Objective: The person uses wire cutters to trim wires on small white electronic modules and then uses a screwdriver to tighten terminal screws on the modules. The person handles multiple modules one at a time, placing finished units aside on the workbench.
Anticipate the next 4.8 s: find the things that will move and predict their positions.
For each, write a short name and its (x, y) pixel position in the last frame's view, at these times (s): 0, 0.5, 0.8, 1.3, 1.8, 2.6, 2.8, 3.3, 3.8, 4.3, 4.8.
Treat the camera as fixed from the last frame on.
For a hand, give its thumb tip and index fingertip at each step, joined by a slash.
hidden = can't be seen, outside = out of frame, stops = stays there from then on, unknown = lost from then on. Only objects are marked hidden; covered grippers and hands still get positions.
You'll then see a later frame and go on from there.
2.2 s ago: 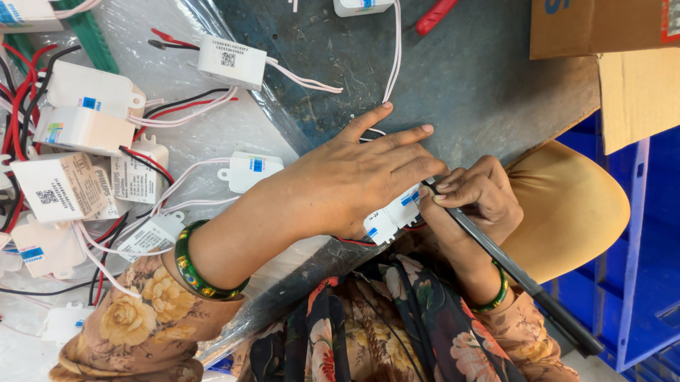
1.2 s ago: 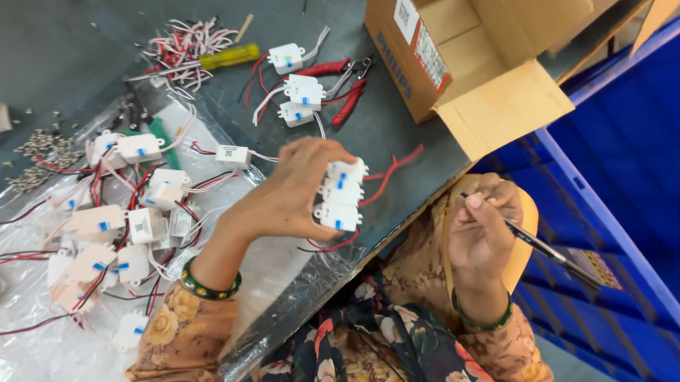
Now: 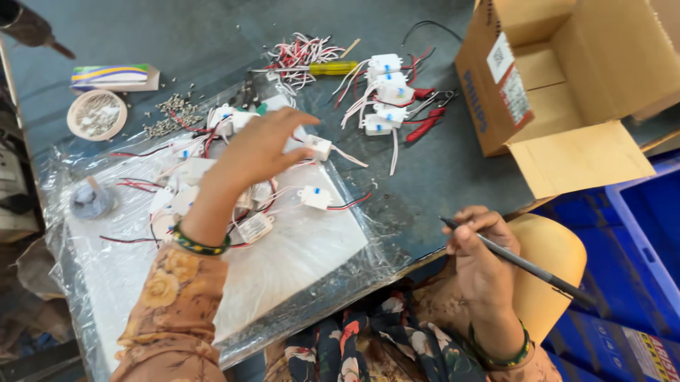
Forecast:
black marker pen: (517, 262) (501, 264) (490, 275) (482, 277) (482, 276) (519, 277) (531, 274) (509, 269) (513, 272) (526, 275) (460, 247)
white wired module with colourful label: (318, 147) (325, 177) (316, 187) (309, 201) (323, 180) (388, 208) (430, 200) (428, 190) stops
white wired module with blue sticker: (316, 197) (316, 197) (316, 197) (316, 197) (316, 197) (372, 219) (415, 209) (413, 205) stops
white wired module with blue sticker: (255, 151) (255, 151) (255, 151) (255, 151) (255, 151) (255, 151) (255, 151) (255, 151) (321, 173) (391, 210) (398, 221)
left hand: (310, 156)/(313, 123) (322, 186)/(330, 168) (301, 232)/(316, 179) (308, 212)/(307, 193) (306, 192)/(313, 187) (362, 226)/(392, 196) (407, 208)/(445, 189) (242, 174)/(239, 145) (325, 183)/(325, 158) (373, 213)/(368, 188) (384, 230)/(399, 214)
right hand: (463, 229)/(470, 227) (496, 237)/(450, 215) (479, 244)/(441, 223) (465, 243)/(431, 225) (465, 241)/(433, 224) (518, 241)/(480, 223) (528, 230)/(489, 220) (479, 221)/(461, 227) (485, 226)/(468, 227) (499, 228)/(479, 228) (432, 222)/(447, 198)

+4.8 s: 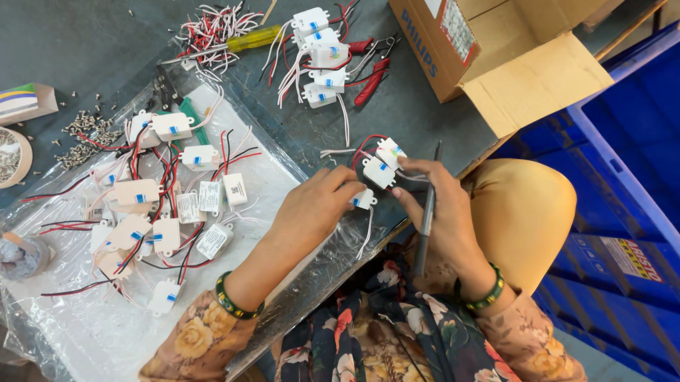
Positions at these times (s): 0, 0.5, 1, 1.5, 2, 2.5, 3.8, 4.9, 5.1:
black marker pen: (428, 212) (416, 195) (404, 201) (401, 201) (402, 202) (405, 204) (381, 173) (503, 200) (472, 221)
white wired module with colourful label: (390, 153) (389, 145) (383, 154) (381, 153) (382, 152) (381, 157) (375, 155) (389, 184) (389, 193)
white wired module with blue sticker: (378, 173) (383, 165) (376, 173) (376, 173) (376, 174) (376, 177) (373, 180) (379, 199) (379, 209)
white wired module with blue sticker: (361, 197) (367, 183) (359, 187) (354, 186) (353, 186) (352, 190) (355, 193) (355, 210) (355, 222)
left hand: (349, 210)/(361, 189) (357, 192)/(364, 176) (361, 190)/(363, 155) (365, 200)/(353, 144) (367, 193)/(354, 142) (353, 207)/(347, 153) (351, 209)/(365, 181) (343, 237)/(382, 156) (347, 242)/(385, 168)
right hand: (395, 191)/(406, 162) (387, 181)/(399, 151) (371, 195)/(386, 156) (371, 194)/(384, 159) (369, 195)/(383, 160) (374, 197)/(386, 161) (366, 160)/(364, 137) (466, 169)/(449, 179) (410, 196)/(420, 195)

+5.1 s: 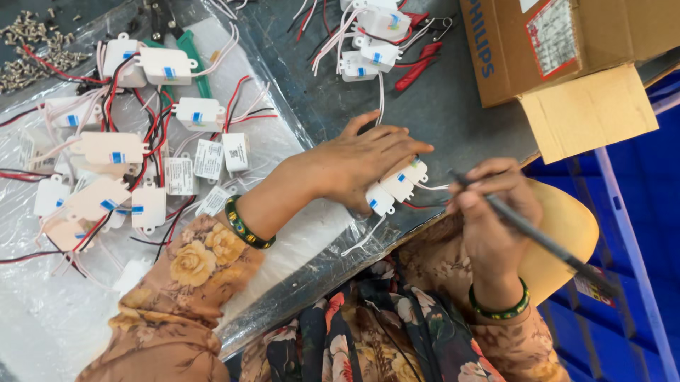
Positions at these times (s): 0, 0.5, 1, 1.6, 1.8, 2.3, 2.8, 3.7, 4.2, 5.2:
black marker pen: (534, 235) (473, 256) (445, 259) (480, 259) (460, 261) (457, 254) (453, 256) (451, 255) (454, 254) (456, 252)
white wired module with colourful label: (412, 170) (405, 175) (399, 182) (412, 179) stops
white wired module with blue sticker: (397, 185) (391, 191) (387, 194) (398, 199) (395, 195) stops
left hand: (364, 218)/(428, 146) (362, 230)/(414, 161) (366, 223)/(413, 174) (370, 230)/(417, 184) (373, 228)/(414, 182) (367, 225)/(401, 188) stops
right hand: (466, 191)/(474, 191) (390, 224)/(405, 225) (375, 217)/(390, 223) (405, 220)/(424, 228) (382, 226)/(396, 227) (382, 220)/(398, 222) (380, 218)/(400, 221) (378, 220)/(397, 221) (381, 221)/(399, 222) (385, 219)/(402, 221)

